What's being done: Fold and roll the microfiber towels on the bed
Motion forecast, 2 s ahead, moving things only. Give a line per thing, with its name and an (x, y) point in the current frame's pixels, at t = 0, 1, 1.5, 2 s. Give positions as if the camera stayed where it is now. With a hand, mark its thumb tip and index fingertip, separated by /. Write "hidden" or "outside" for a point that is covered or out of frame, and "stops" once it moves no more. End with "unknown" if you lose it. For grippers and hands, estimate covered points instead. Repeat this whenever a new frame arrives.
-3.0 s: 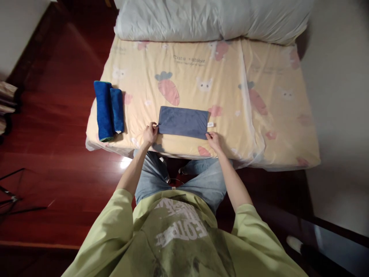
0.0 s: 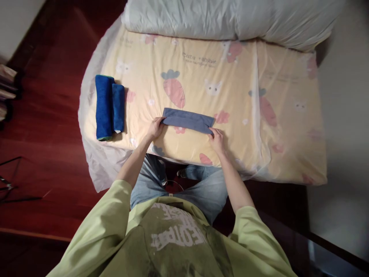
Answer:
gray-blue microfiber towel: (188, 121) (188, 116) (186, 116) (182, 129)
left hand: (163, 124)/(166, 118) (165, 107)/(164, 106) (199, 124)/(202, 125) (187, 120)/(186, 125)
right hand: (210, 135)/(208, 128) (210, 120)/(210, 122) (207, 120)/(209, 123) (190, 146)/(192, 148)

